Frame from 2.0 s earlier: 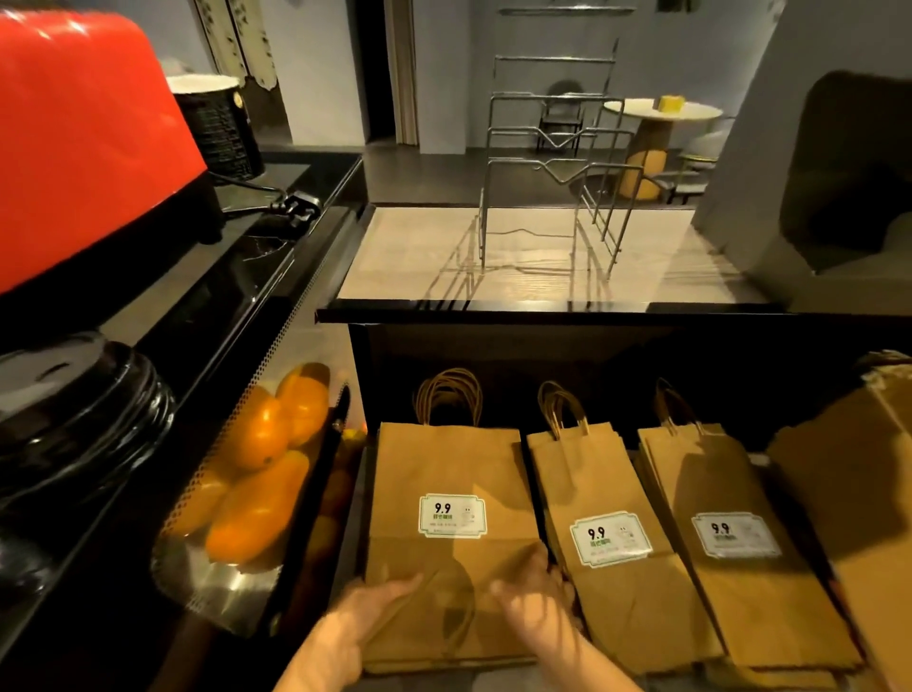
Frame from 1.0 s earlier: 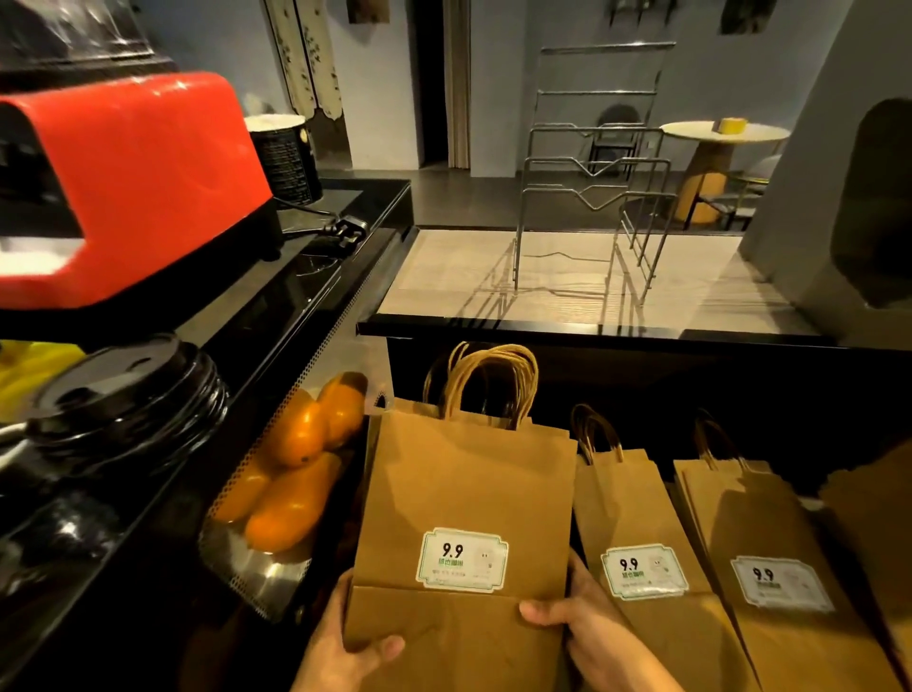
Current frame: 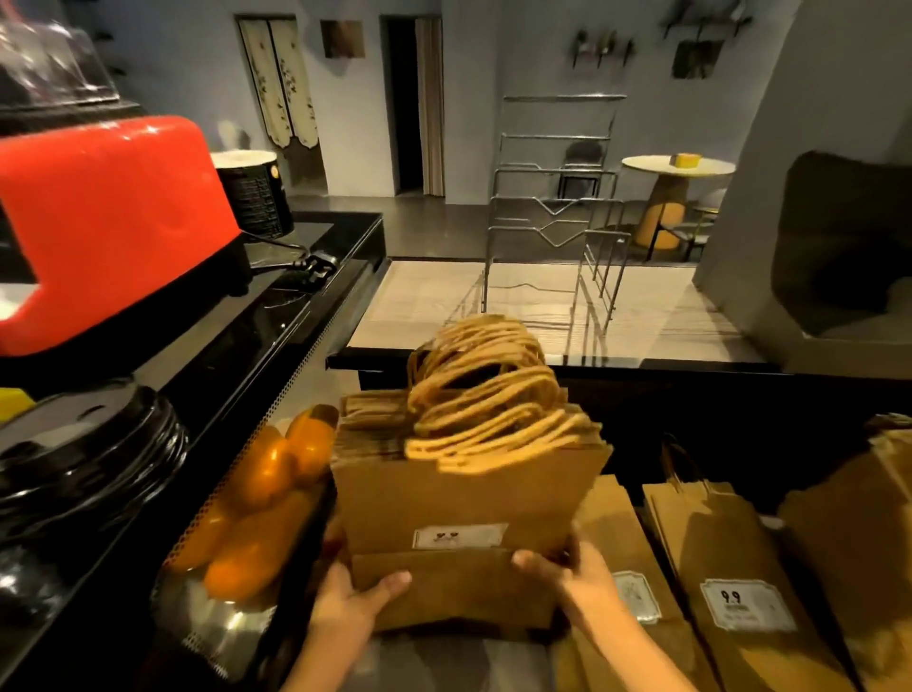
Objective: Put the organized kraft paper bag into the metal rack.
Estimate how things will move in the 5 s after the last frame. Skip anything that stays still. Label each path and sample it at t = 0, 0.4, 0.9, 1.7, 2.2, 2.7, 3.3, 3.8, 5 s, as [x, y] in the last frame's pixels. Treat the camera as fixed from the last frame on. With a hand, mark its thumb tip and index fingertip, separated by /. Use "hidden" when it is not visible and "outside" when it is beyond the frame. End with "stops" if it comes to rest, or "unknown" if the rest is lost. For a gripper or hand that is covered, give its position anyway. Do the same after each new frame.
stack of wide kraft paper bags: [503, 420] [532, 350] [605, 104] [591, 8] [570, 104] [559, 157] [564, 147] stops

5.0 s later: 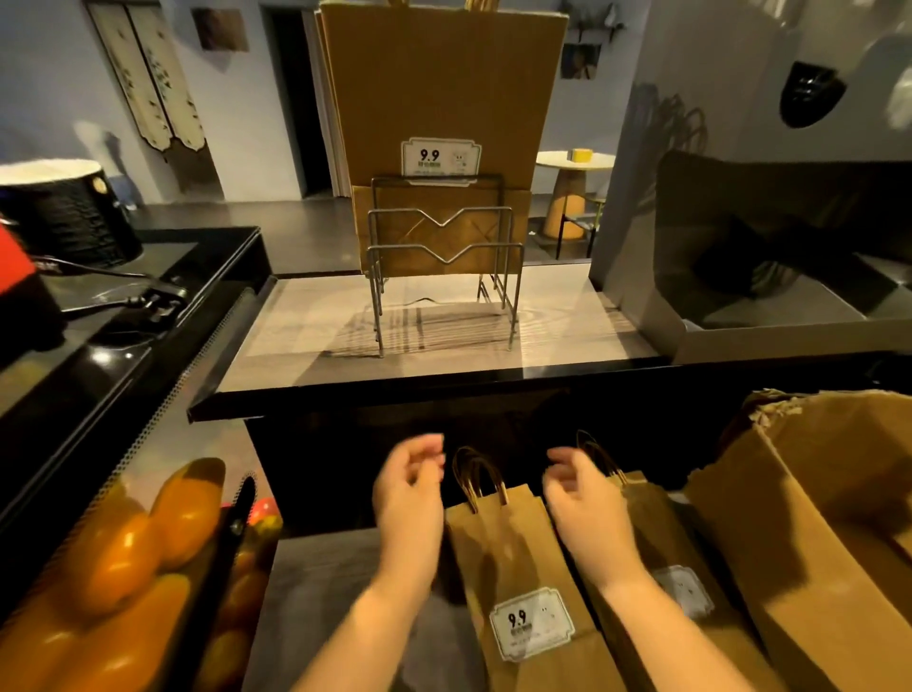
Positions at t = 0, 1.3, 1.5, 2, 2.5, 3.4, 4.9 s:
stack of narrow kraft paper bags: [527, 606] [527, 606] [527, 606] [532, 625] [521, 630] [532, 626] [671, 485]
left hand: [429, 464]/[439, 441] [388, 329]/[375, 303] [446, 464]/[439, 428] [528, 640]/[473, 597] [538, 689]/[485, 648] outside/[467, 576] [616, 540]/[568, 404]
right hand: [545, 476]/[548, 450] [544, 331]/[552, 301] [566, 435]/[566, 401] [544, 619]/[573, 576] [529, 623]/[561, 614] outside/[564, 597] [623, 562]/[734, 459]

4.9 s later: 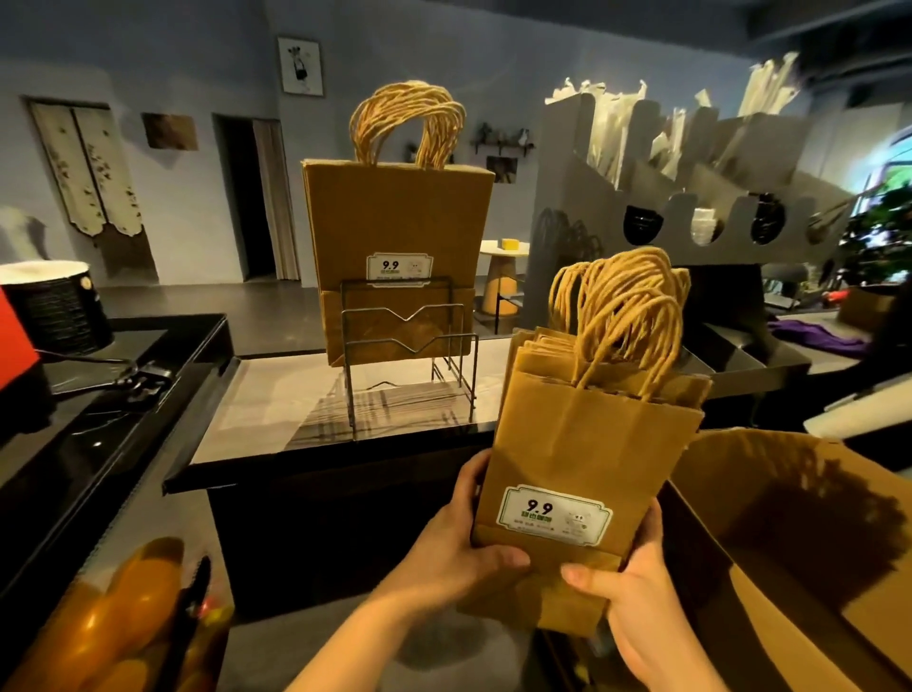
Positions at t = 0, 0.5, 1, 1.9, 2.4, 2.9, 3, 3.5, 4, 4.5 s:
stack of narrow kraft paper bags: [573, 492] [495, 306] [409, 186] [407, 265] [411, 307] [403, 296] stops
stack of narrow kraft paper bags: [615, 629] [615, 629] [615, 629] [615, 629] [615, 629] [615, 629] [615, 629] [598, 636] [603, 647] [585, 641]
left hand: [545, 549]/[502, 446] [458, 380]/[415, 282] [399, 243]/[344, 160] [388, 305]/[350, 255] [382, 300]/[348, 309] [384, 298]/[371, 259] [420, 321]/[430, 285] [563, 588]/[546, 560] [595, 666]/[563, 652] [598, 677]/[536, 629]
right hand: [556, 576]/[625, 479] [489, 393]/[545, 302] [429, 243]/[450, 190] [420, 281]/[436, 259] [434, 294]/[440, 275] [458, 300]/[469, 273] [486, 318]/[497, 290] [595, 571]/[588, 530] [614, 658]/[625, 617] [576, 641]/[604, 645]

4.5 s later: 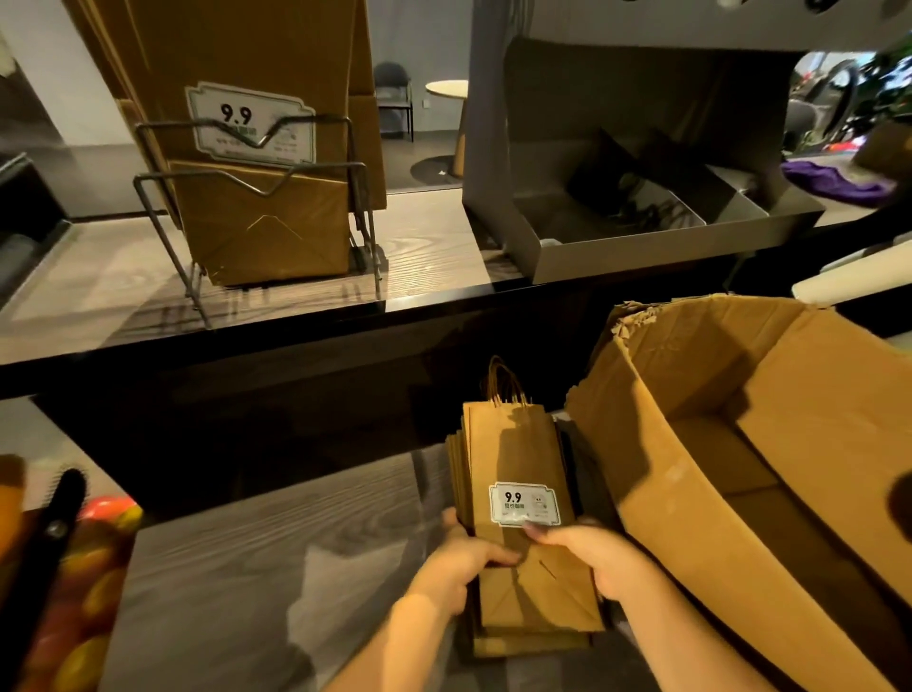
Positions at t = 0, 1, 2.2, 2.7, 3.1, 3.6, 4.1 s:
stack of narrow kraft paper bags: [523, 517] [466, 456] outside outside outside outside outside
left hand: [527, 560]/[471, 511] [421, 509]/[402, 399] [314, 129]/outside outside/[149, 109] [101, 48]/[235, 159] [96, 80]/[190, 118] [157, 123]/[209, 145]
right hand: [507, 529]/[540, 522] [448, 503]/[503, 442] [382, 102]/outside outside [272, 11]/outside [241, 32]/outside [264, 84]/[285, 1]

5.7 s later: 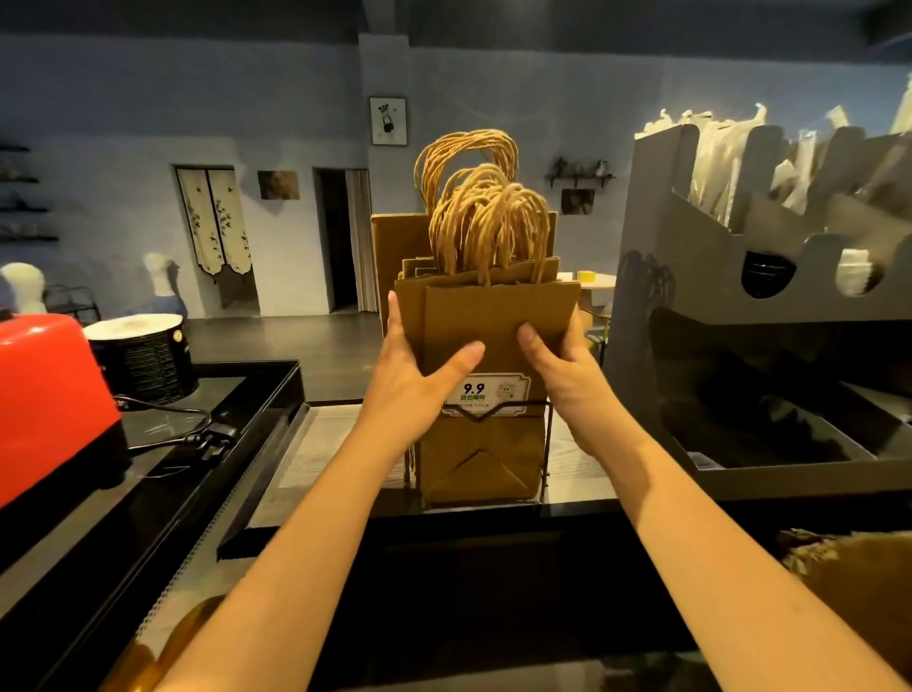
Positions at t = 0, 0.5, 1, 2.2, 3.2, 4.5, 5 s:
left hand: [488, 342]/[409, 293] [467, 423]/[422, 350] [433, 251]/[412, 184] [451, 267]/[453, 265] [466, 289]/[414, 227] [404, 239]/[422, 240] [393, 260]/[443, 276]
right hand: [519, 324]/[551, 284] [495, 396]/[522, 341] [536, 262]/[537, 214] [540, 272]/[548, 271] [548, 267]/[536, 241] [548, 233]/[509, 236] [571, 261]/[507, 290]

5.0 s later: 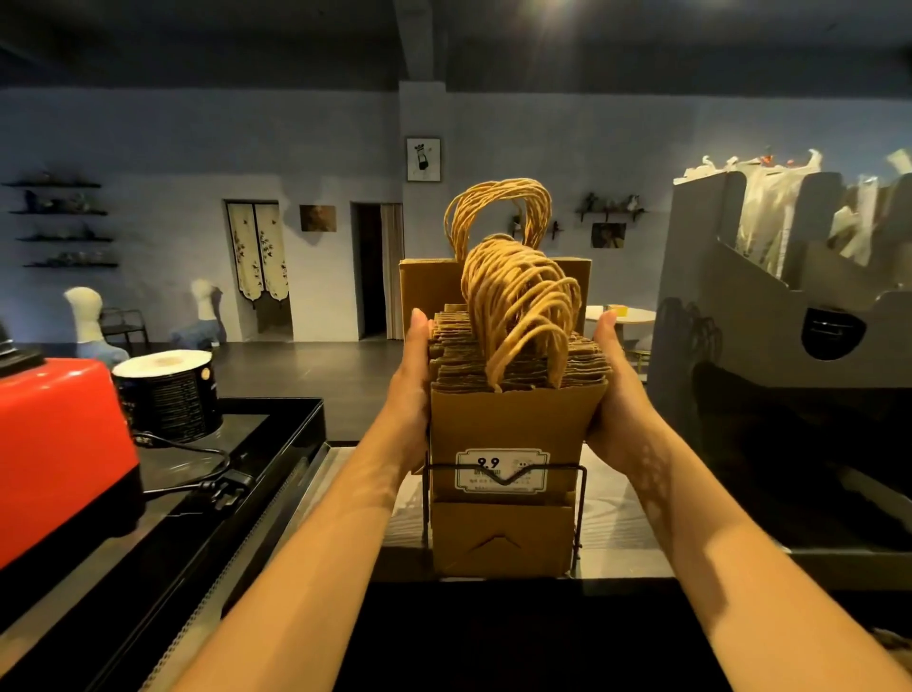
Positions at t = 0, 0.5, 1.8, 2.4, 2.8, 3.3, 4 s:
stack of narrow kraft paper bags: [504, 464] [504, 463] [499, 442] stops
metal wire rack: [504, 481] [504, 481] [499, 457] stops
left hand: [419, 312]/[470, 326] [413, 325]/[460, 337] [425, 410]/[462, 415] [428, 305]/[483, 316] [427, 312]/[471, 325] [408, 289]/[469, 317] [424, 295]/[472, 313]
right hand: [607, 315]/[537, 342] [597, 326]/[538, 344] [581, 400]/[561, 389] [579, 319]/[528, 334] [588, 313]/[543, 322] [582, 289]/[526, 319] [574, 289]/[525, 309]

